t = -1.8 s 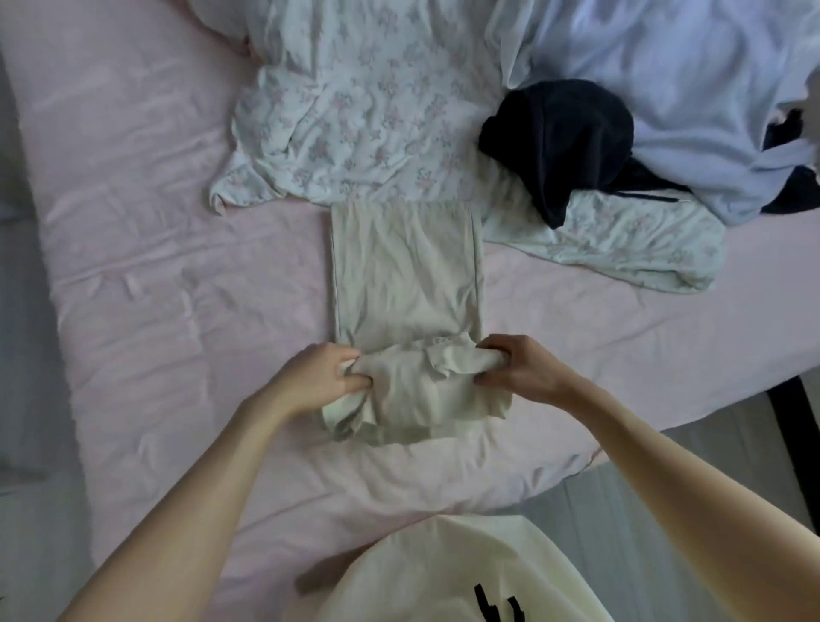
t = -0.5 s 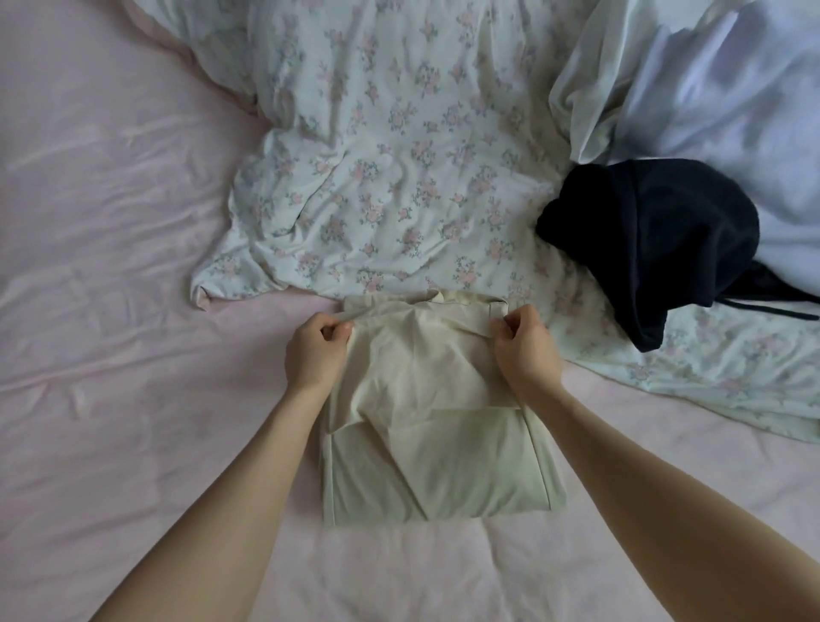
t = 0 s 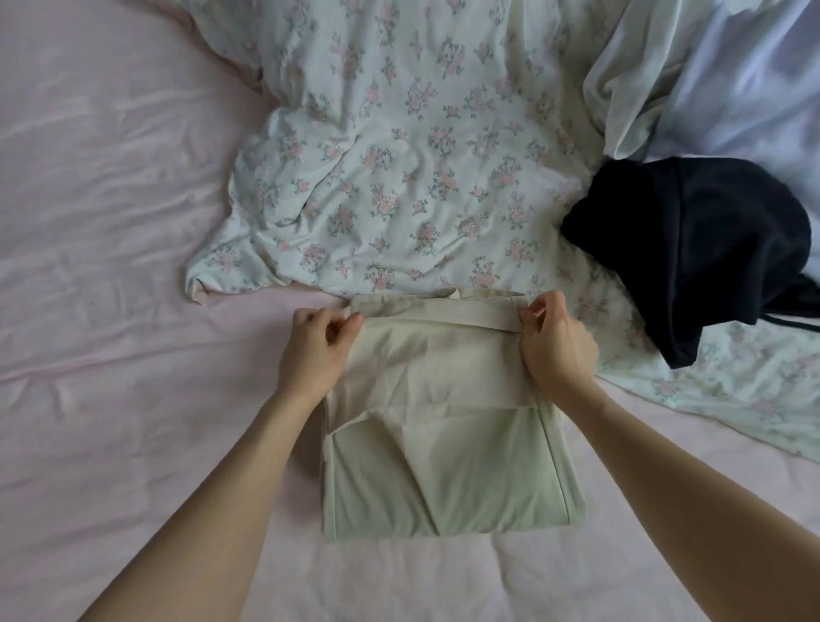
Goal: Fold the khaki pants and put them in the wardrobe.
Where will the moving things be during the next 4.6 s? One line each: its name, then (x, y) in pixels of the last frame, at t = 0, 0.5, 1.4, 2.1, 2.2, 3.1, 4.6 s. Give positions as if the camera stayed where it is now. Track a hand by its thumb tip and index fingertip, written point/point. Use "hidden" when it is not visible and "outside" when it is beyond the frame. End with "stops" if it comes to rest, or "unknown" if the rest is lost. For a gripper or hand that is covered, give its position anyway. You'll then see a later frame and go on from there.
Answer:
left hand: (357, 320)/(346, 330) (354, 341)/(343, 326) (390, 432)/(377, 390) (391, 389)/(392, 364) (420, 383)/(408, 339) (428, 413)/(381, 355) unknown
right hand: (529, 306)/(535, 307) (511, 332)/(504, 327) (492, 424)/(479, 393) (482, 390)/(477, 373) (449, 378)/(447, 332) (455, 422)/(494, 365) unknown

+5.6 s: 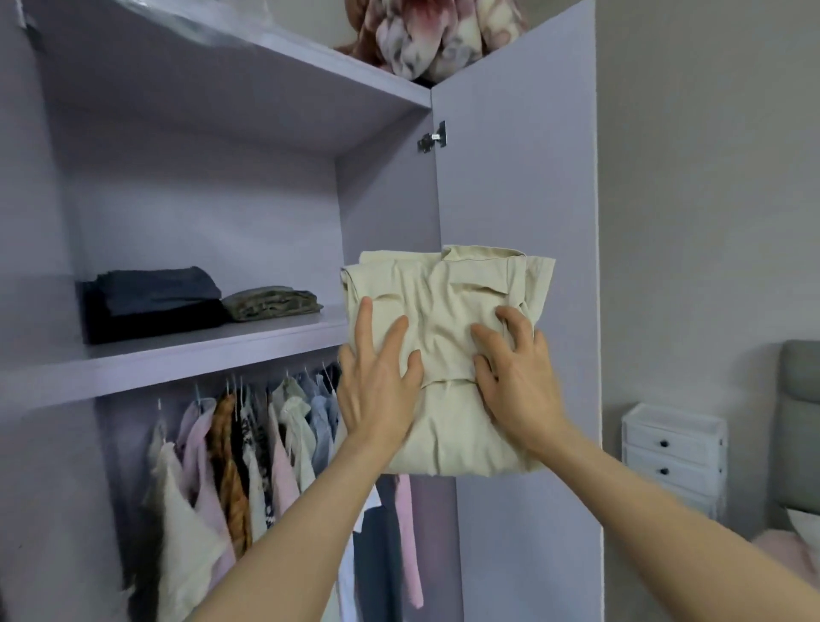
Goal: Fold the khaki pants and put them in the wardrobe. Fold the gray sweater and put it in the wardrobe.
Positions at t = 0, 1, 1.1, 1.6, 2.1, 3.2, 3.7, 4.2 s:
khaki pants: (446, 362) (283, 261) (277, 270) (275, 283) (281, 268) (306, 279) hidden hidden
left hand: (414, 351)/(404, 317) (278, 241)/(276, 224) (271, 244)/(272, 229) (301, 312)/(290, 273) (268, 272)/(282, 254) (284, 301)/(279, 280) (274, 599)/(237, 592) unknown
right hand: (481, 354)/(477, 329) (305, 250)/(306, 245) (297, 261)/(294, 268) (305, 295)/(291, 270) (296, 274)/(298, 264) (313, 291)/(303, 286) (293, 526)/(272, 530) outside

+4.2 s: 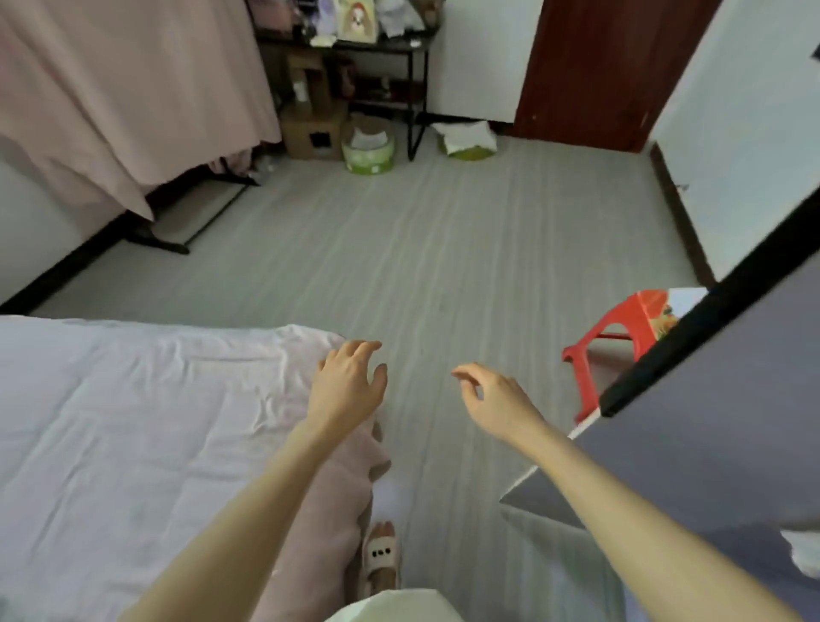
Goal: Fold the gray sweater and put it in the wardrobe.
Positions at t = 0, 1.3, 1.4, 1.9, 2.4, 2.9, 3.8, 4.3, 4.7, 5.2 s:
left hand: (380, 363)/(376, 339) (246, 170)/(237, 172) (215, 165)/(206, 168) (51, 170)/(37, 176) outside outside outside outside outside outside
right hand: (464, 381)/(453, 374) (275, 161)/(271, 167) (246, 157)/(243, 164) (87, 156)/(82, 166) outside outside outside outside outside outside

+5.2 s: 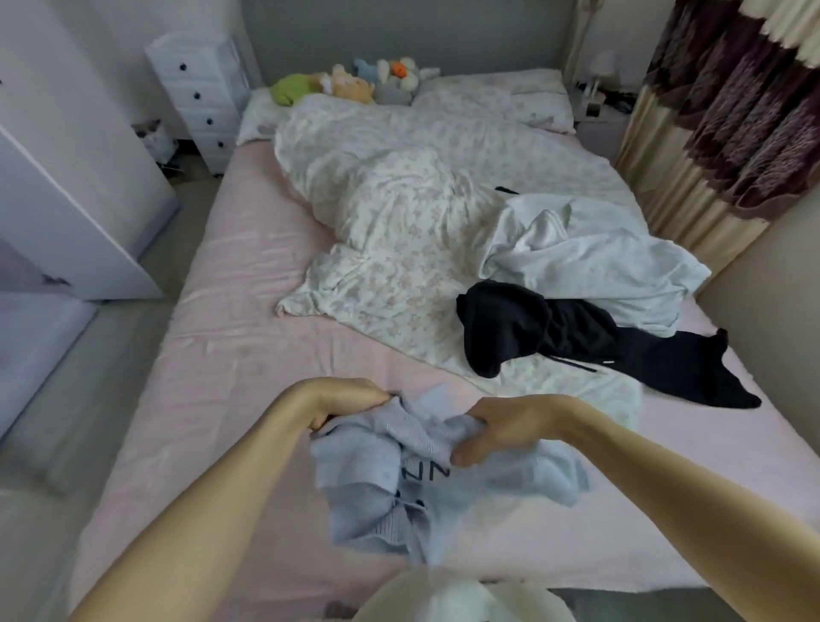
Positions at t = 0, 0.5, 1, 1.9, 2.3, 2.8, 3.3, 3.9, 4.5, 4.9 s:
gray sweater with black lettering: (416, 468) (380, 417) (391, 418) (389, 394) (402, 402) (405, 401) (395, 413) (402, 430) (405, 445) (396, 421)
left hand: (397, 405)/(395, 430) (307, 342)/(297, 340) (355, 436)/(352, 445) (383, 464)/(377, 440) (313, 502)/(320, 492) (372, 482)/(378, 461) (368, 457)/(359, 447) (397, 549)/(400, 526) (387, 514)/(385, 510) (353, 374)/(346, 356)
right hand: (448, 458)/(457, 457) (427, 320)/(450, 305) (403, 423)/(410, 429) (406, 466)/(389, 440) (504, 434)/(506, 430) (458, 482)/(448, 454) (469, 485)/(451, 479) (482, 530)/(455, 515) (456, 517)/(442, 505) (416, 367)/(411, 359)

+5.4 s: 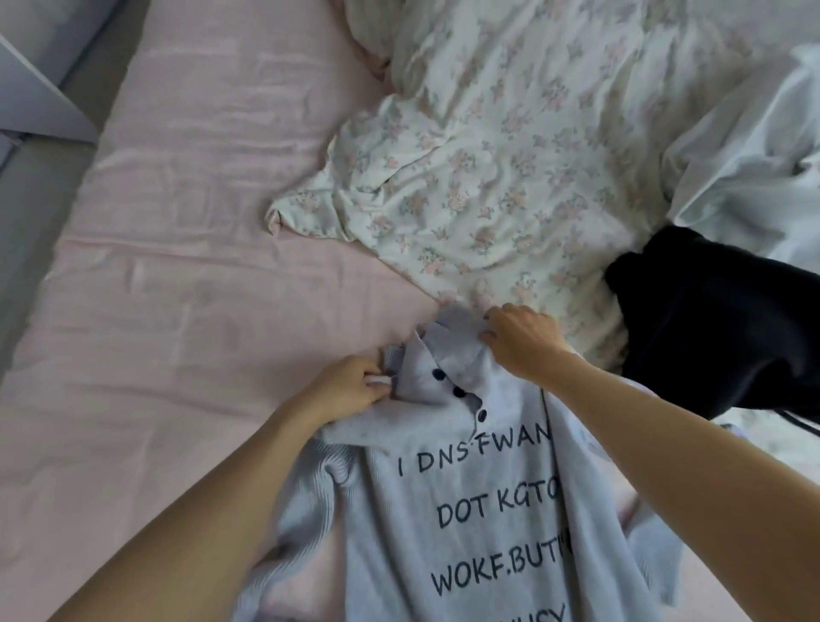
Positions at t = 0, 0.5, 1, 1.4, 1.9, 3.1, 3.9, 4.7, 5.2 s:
gray sweater with black lettering: (474, 507) (483, 498) (468, 516) (524, 531) (639, 459) (692, 484) (497, 528) (498, 503) (492, 487)
left hand: (388, 385)/(379, 388) (412, 358)/(405, 315) (502, 460)/(498, 419) (680, 447)/(683, 385) outside/(793, 374) outside (401, 459)/(411, 444) (376, 426)/(372, 409) (540, 426)/(543, 369)
right hand: (483, 322)/(488, 308) (527, 326)/(534, 295) (672, 498)/(722, 487) (808, 512)/(808, 512) outside outside (487, 497)/(482, 463) (650, 464)/(654, 450) (590, 394)/(616, 356)

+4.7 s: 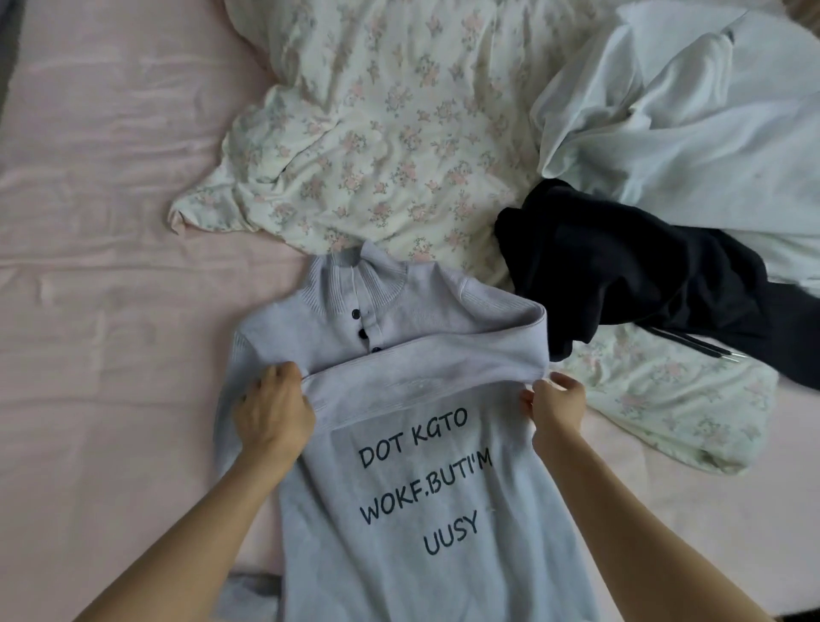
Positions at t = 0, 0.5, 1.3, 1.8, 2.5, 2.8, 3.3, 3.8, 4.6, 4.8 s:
gray sweater with black lettering: (410, 442) (408, 431) (400, 435) (397, 445) (358, 472) (375, 476) (405, 433) (408, 438) (409, 448) (412, 450)
left hand: (294, 394)/(291, 380) (449, 372)/(447, 322) (262, 433)/(232, 405) (160, 475)/(151, 480) (109, 469)/(123, 448) (243, 430)/(232, 433) (340, 346)/(325, 357) (348, 432)/(341, 390) (301, 556)/(296, 564) outside
right hand: (538, 387)/(542, 375) (489, 338)/(508, 301) (348, 433)/(334, 395) (282, 464)/(272, 433) (238, 495)/(226, 468) (380, 479)/(378, 432) (516, 331)/(522, 335) (477, 393)/(464, 351) (553, 502)/(554, 487) (573, 545)/(584, 560)

